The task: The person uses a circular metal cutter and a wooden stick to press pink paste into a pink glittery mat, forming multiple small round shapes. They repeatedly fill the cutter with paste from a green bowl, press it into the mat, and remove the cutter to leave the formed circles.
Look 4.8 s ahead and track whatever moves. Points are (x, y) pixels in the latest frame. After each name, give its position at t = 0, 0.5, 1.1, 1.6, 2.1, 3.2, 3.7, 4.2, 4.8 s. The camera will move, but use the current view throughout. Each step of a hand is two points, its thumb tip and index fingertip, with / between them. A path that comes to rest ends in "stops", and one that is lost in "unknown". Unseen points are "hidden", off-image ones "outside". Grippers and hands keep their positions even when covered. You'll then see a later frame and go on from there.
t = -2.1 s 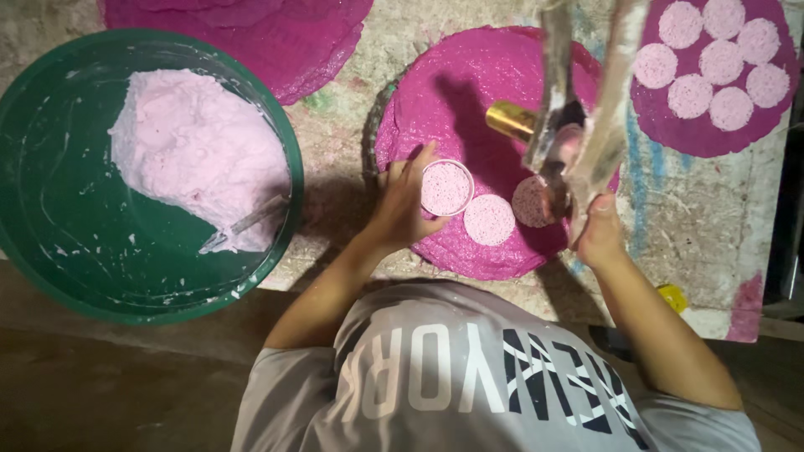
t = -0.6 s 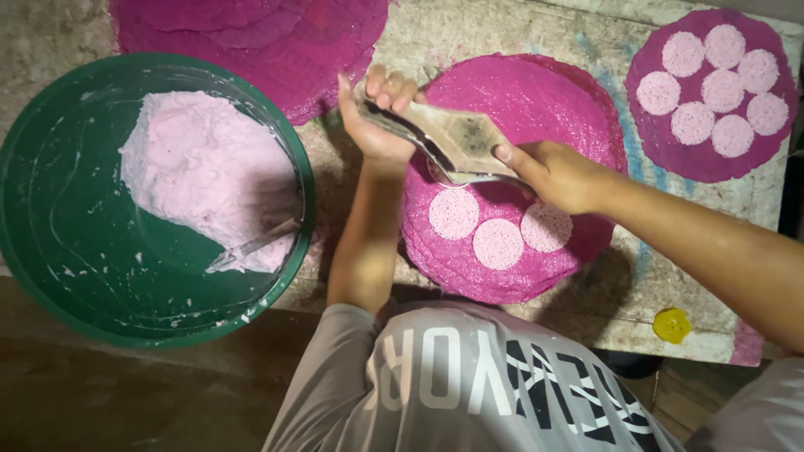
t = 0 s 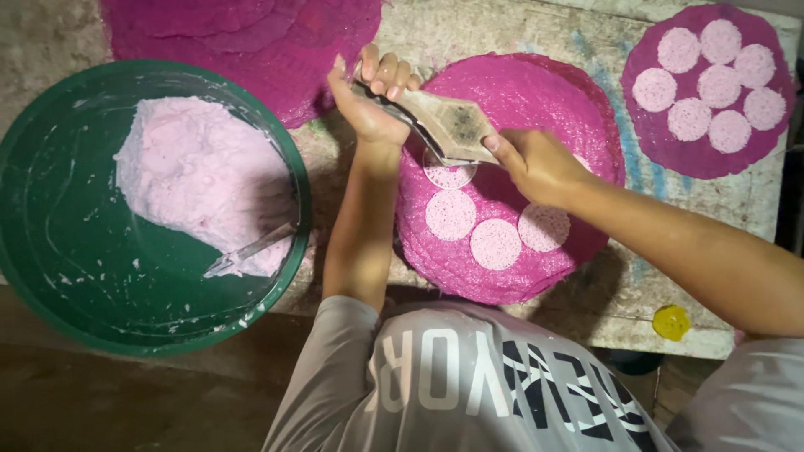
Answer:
wooden dough press with brass barrel: (452, 128) (473, 118) (499, 112) (680, 175) (492, 316) (146, 319) (66, 302) (44, 305) (149, 282)
white ring mold: (450, 164) (450, 164) (450, 164) (484, 152) (496, 182) stops
flat wooden spatula stick: (255, 249) (255, 249) (255, 249) (255, 249) (255, 249) hidden (146, 168) (231, 184) (207, 239)
left hand: (338, 60)/(365, 82) (367, 49)/(390, 66) (426, 118)/(419, 100) (488, 180)/(469, 107) (528, 327)/(524, 294) (170, 329)/(157, 300) (105, 272)/(63, 272) (71, 271)/(1, 273) (182, 278)/(135, 241)
right hand: (489, 139)/(505, 164) (517, 124)/(517, 141) (559, 158)/(525, 155) (698, 238)/(639, 227) (570, 362)/(603, 325) (180, 200)/(100, 185) (220, 184)/(186, 167) (274, 177)/(232, 189) (228, 253)/(237, 229)

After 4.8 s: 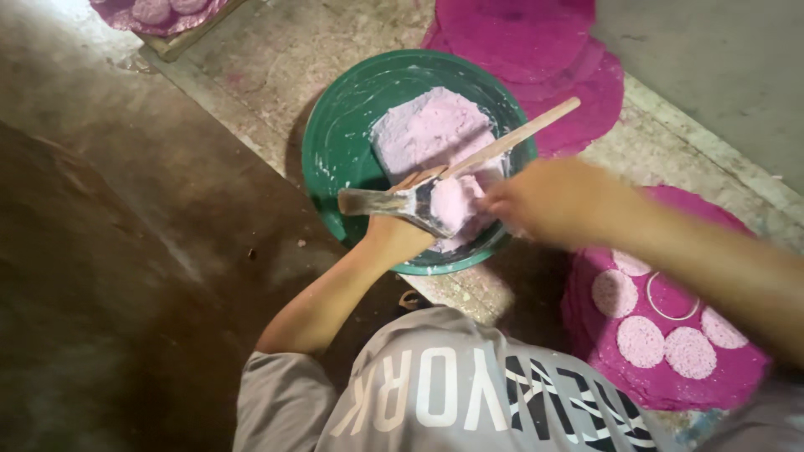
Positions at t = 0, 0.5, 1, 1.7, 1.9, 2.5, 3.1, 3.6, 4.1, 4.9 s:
wooden dough press with brass barrel: (433, 203) (423, 192) (434, 203) (384, 163) (402, 169) (388, 130) (531, 254) (621, 359) outside (740, 342)
white ring mold: (673, 294) (673, 294) (673, 294) (673, 294) (673, 294) (673, 294) (673, 294) (673, 294) (671, 312) (670, 316)
flat wooden spatula stick: (477, 201) (459, 190) (481, 191) (514, 192) (437, 151) (432, 189) (471, 189) stops
left hand: (453, 215)/(456, 172) (433, 195)/(441, 182) (451, 218)/(448, 173) (409, 168)/(406, 141) (421, 161)/(406, 127) (401, 145)/(344, 91) (505, 283)/(526, 255) (603, 376)/(620, 343) (643, 318)/(664, 313) (690, 225)/(706, 239)
right hand: (502, 217)/(500, 207) (519, 210)/(516, 194) (482, 229)/(474, 214) (557, 228)/(529, 197) (473, 200)/(463, 173) (467, 220)/(456, 195) (676, 215)/(689, 132) (672, 399)/(696, 355) outside/(787, 411) (789, 393)/(723, 410)

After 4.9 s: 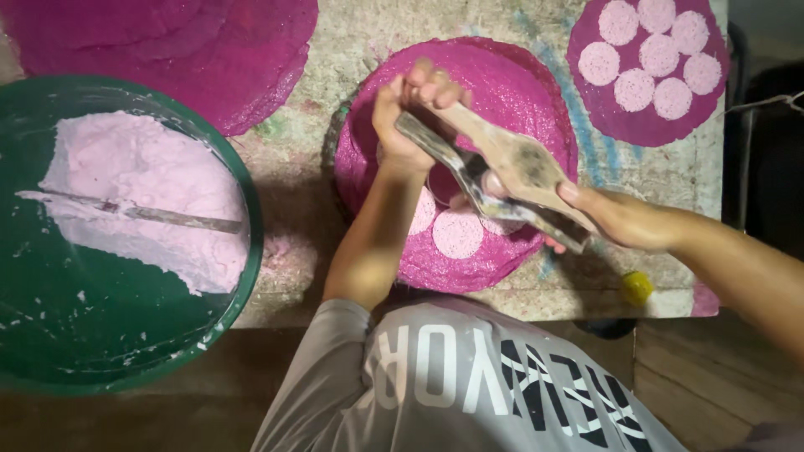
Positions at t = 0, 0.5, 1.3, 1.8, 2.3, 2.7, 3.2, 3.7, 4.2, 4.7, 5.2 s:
wooden dough press with brass barrel: (509, 169) (479, 162) (481, 152) (476, 139) (608, 159) (698, 202) (674, 197) (618, 190) (545, 175) (427, 174) (433, 167)
white ring mold: (452, 186) (452, 186) (452, 186) (452, 186) (455, 178) (476, 130) (423, 117) (425, 170) (416, 205) stops
left hand: (393, 80)/(416, 87) (367, 94)/(387, 97) (379, 74)/(397, 84) (381, 57)/(398, 62) (432, 208)/(463, 134) (454, 173)/(473, 84) (351, 152)/(354, 143) (411, 200)/(415, 188) (421, 208)/(410, 164) (284, 121)/(328, 137) (311, 119)/(341, 137)
right hand: (569, 187)/(541, 225) (522, 176)/(529, 222) (524, 165)/(536, 214) (515, 161)/(517, 190) (640, 225)/(578, 189) (717, 271)/(666, 212) (696, 267)/(641, 209) (653, 260)/(590, 210) (588, 228)/(531, 227) (472, 174)/(492, 204) (470, 174)/(494, 190)

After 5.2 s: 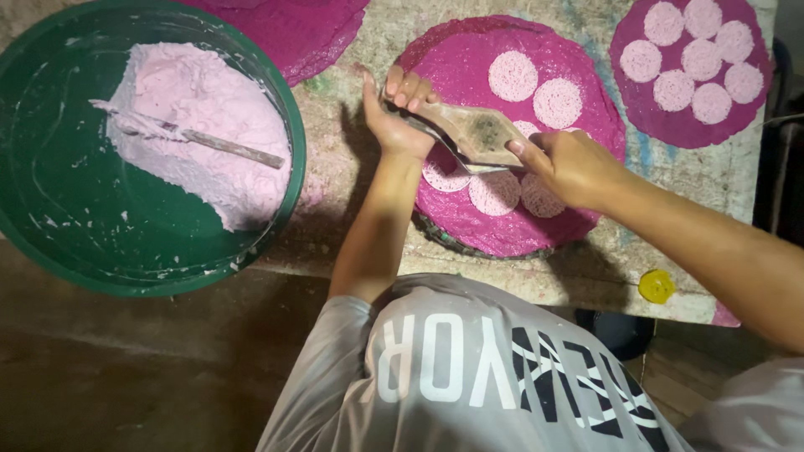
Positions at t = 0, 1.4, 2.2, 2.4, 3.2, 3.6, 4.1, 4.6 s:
wooden dough press with brass barrel: (475, 136) (365, 418) (107, 230) (70, 214) (66, 242) (46, 231) (181, 204) (169, 199)
flat wooden spatula stick: (195, 134) (195, 134) (241, 117) (250, 113) (203, 157) (262, 200) (204, 192) hidden
left hand: (364, 73)/(391, 94) (351, 360)/(383, 333) (169, 245)/(161, 222) (114, 210)/(47, 189) (90, 210)/(34, 210) (74, 201)/(9, 199) (215, 209)/(177, 166) (209, 212)/(153, 156)
right hand: (512, 145)/(530, 169) (415, 422)/(433, 360) (187, 111)/(101, 34) (264, 125)/(257, 86) (248, 150)/(222, 144) (317, 172)/(277, 186) (250, 192)/(238, 178) (192, 223)/(168, 205)

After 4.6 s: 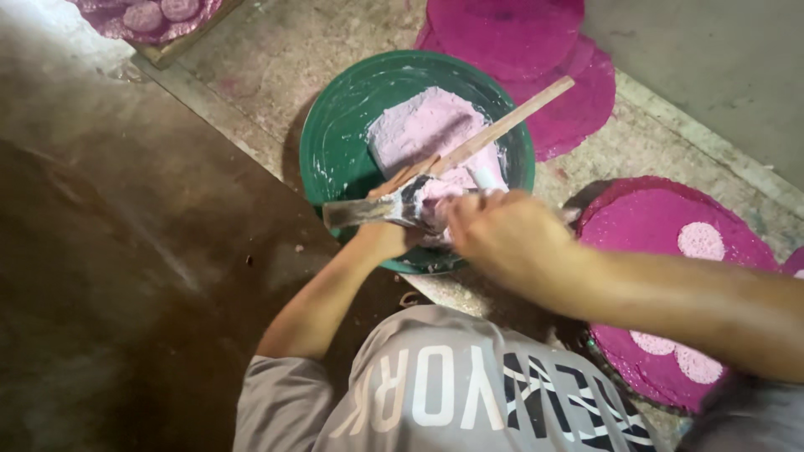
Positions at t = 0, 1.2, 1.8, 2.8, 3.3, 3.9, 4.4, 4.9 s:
wooden dough press with brass barrel: (425, 198) (387, 149) (421, 185) (715, 305) (703, 302) (686, 293) (737, 315) outside
flat wooden spatula stick: hidden (514, 149) hidden (464, 172) stops
left hand: (442, 221)/(439, 168) (417, 163)/(375, 98) (426, 220)/(446, 209) (713, 304)/(724, 297) (649, 198)/(667, 212) (635, 204)/(663, 222) (585, 311)/(603, 273) (607, 313)/(629, 248)
right hand: (484, 223)/(472, 203) (528, 171)/(521, 156) (502, 170)/(506, 104) (794, 387)/(687, 351) (742, 349)/(690, 376) (744, 344)/(690, 359) (778, 373)/(707, 344) outside/(752, 393)

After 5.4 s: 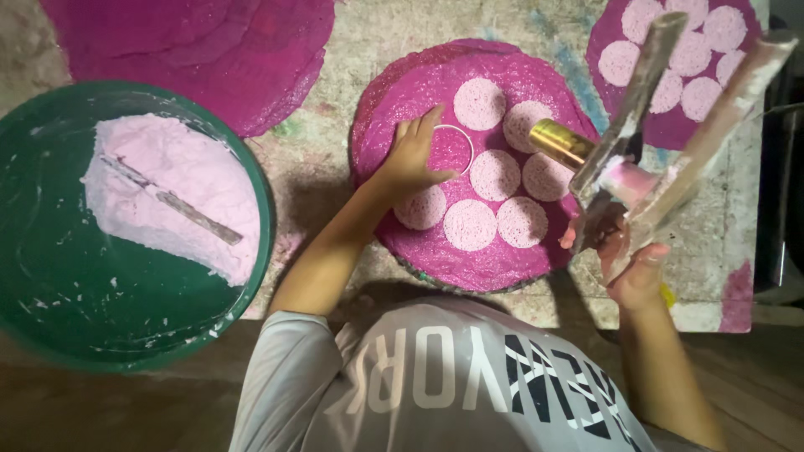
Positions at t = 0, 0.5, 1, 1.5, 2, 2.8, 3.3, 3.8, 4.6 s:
wooden dough press with brass barrel: (624, 178) (497, 159) (458, 142) (447, 128) (461, 118) (572, 125) (663, 172) (680, 180) (626, 172)
white ring mold: (446, 151) (437, 160) (437, 160) (437, 160) (437, 160) (453, 162) (456, 132) (422, 92) (419, 164)
round glittery pink mat: (480, 169) (480, 169) (480, 169) (480, 169) (480, 169) (480, 169) (480, 169) (490, 168) (507, 177)
left hand: (456, 178)/(440, 103) (369, 72)/(409, 87) (363, 92)/(373, 95) (348, 61)/(359, 72) (366, 53)/(379, 62) (455, 187)/(440, 112) (457, 173)/(432, 87) (357, 127)/(365, 107) (420, 202)/(392, 133)
right hand: (667, 255)/(592, 205) (548, 164)/(529, 205) (498, 150)/(516, 197) (484, 145)/(493, 170) (502, 133)/(516, 168) (609, 191)/(551, 179) (685, 238)/(634, 200) (695, 255)/(639, 210) (653, 230)/(600, 198)

